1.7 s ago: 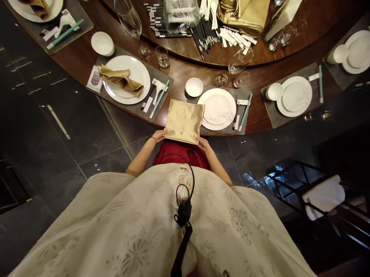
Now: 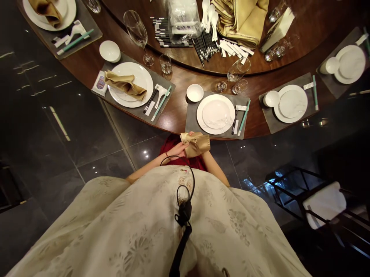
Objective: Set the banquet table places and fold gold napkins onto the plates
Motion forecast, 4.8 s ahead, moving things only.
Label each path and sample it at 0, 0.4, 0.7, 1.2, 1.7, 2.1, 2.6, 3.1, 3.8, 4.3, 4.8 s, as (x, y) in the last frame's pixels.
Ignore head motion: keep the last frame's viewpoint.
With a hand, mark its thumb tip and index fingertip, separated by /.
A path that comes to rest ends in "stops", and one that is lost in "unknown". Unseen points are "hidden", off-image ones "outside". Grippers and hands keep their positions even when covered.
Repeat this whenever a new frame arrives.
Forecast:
gold cloth napkin: (195, 144) (193, 142) (186, 134) (180, 126) (176, 127) (175, 127) (183, 129) (214, 117) (223, 115) (220, 115) (220, 115)
left hand: (190, 142)/(193, 138) (186, 135)/(186, 130) (180, 126)/(183, 130) (179, 125)/(180, 126) (179, 130)/(178, 129) (176, 121)/(179, 121) (179, 135)/(179, 125) (210, 121)/(214, 118) (215, 116)/(223, 112) (196, 99)/(200, 94) unknown

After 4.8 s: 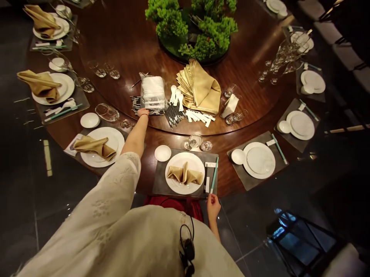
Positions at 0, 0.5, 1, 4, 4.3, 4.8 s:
white ceramic spoon: hidden hidden hidden (218, 131) (220, 169) (211, 172)
right hand: (210, 195)/(209, 196) (206, 182)/(206, 184) (207, 180)/(207, 181) (215, 144)/(215, 146) (216, 171)/(218, 175) (209, 173)/(208, 175)

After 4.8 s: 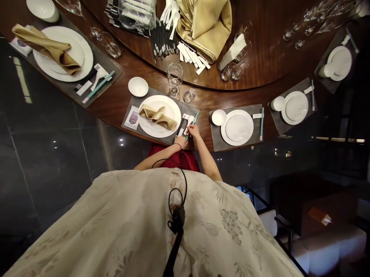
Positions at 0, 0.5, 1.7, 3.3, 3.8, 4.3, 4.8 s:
small glass tumbler: hidden hidden (223, 76) (219, 84) (223, 97) (240, 117) (244, 103)
stemmed wine glass: hidden hidden hidden hidden (249, 98) (244, 101) (238, 105)
large round wooden turntable: (223, 35) (223, 35) outside (251, 3) (251, 3) (251, 3) (241, 10)
left hand: (187, 142)/(183, 141) (179, 146)/(179, 145) (224, 116)/(222, 116) (227, 85)/(218, 81) (233, 99)/(223, 95) (247, 121)/(242, 112) (248, 107)/(243, 97)
right hand: (187, 127)/(186, 129) (186, 128)/(186, 129) (249, 94)/(248, 88) unknown

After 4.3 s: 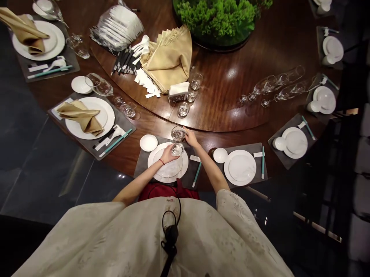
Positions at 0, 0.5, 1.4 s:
small glass tumbler: (177, 149) (193, 139) (194, 139)
stemmed wine glass: (184, 136) (177, 136) (177, 136)
large round wooden turntable: (202, 62) (199, 64) (207, 74)
left hand: (179, 156)/(178, 144) (194, 144)/(192, 133) (160, 108)/(158, 104)

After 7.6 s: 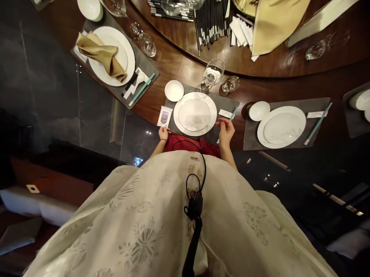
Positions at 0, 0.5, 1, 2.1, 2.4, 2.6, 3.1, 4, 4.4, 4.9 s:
pair of black chopsticks: hidden hidden hidden hidden (219, 40) outside (216, 126) (208, 135) (216, 129) (214, 129)
large round wooden turntable: (254, 31) (254, 31) outside outside outside stops
left hand: (166, 126)/(166, 128) (172, 129)/(172, 132) (163, 112)/(162, 115) (212, 58)/(206, 58) (231, 35)/(226, 37) outside (215, 147)/(219, 146) (217, 128)/(216, 123) (208, 118)/(206, 116) (203, 111)/(202, 110)
right hand: (224, 120)/(220, 120) (227, 125)/(225, 125) (252, 86)/(254, 81) (256, 82)/(261, 74) (262, 75)/(266, 71) (265, 64)/(261, 63) (213, 116)/(210, 122) (203, 136)/(204, 135) (216, 128)/(216, 127) (213, 129)/(216, 127)

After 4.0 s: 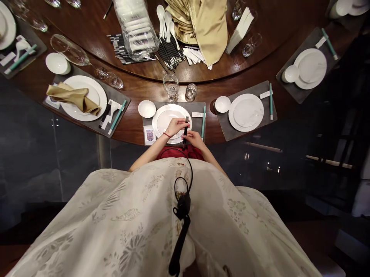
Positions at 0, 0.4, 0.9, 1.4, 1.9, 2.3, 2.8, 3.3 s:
pair of black chopsticks: (186, 133) (195, 130) (193, 130) (194, 127) stops
white ceramic spoon: hidden hidden hidden hidden (169, 17) (199, 55) (199, 116) (199, 115)
left hand: (191, 125)/(189, 122) (181, 119)/(180, 119) (175, 115)/(175, 115) (171, 110)/(172, 111) (156, 104)/(158, 107) (161, 106)/(163, 109) (164, 112)/(165, 113) (164, 112)/(165, 112)
right hand: (182, 136)/(183, 135) (194, 129)/(195, 128) (192, 130)/(195, 128) (193, 70)/(193, 71) (180, 42)/(182, 46) (197, 82)/(197, 88) (198, 125)/(199, 129) unknown

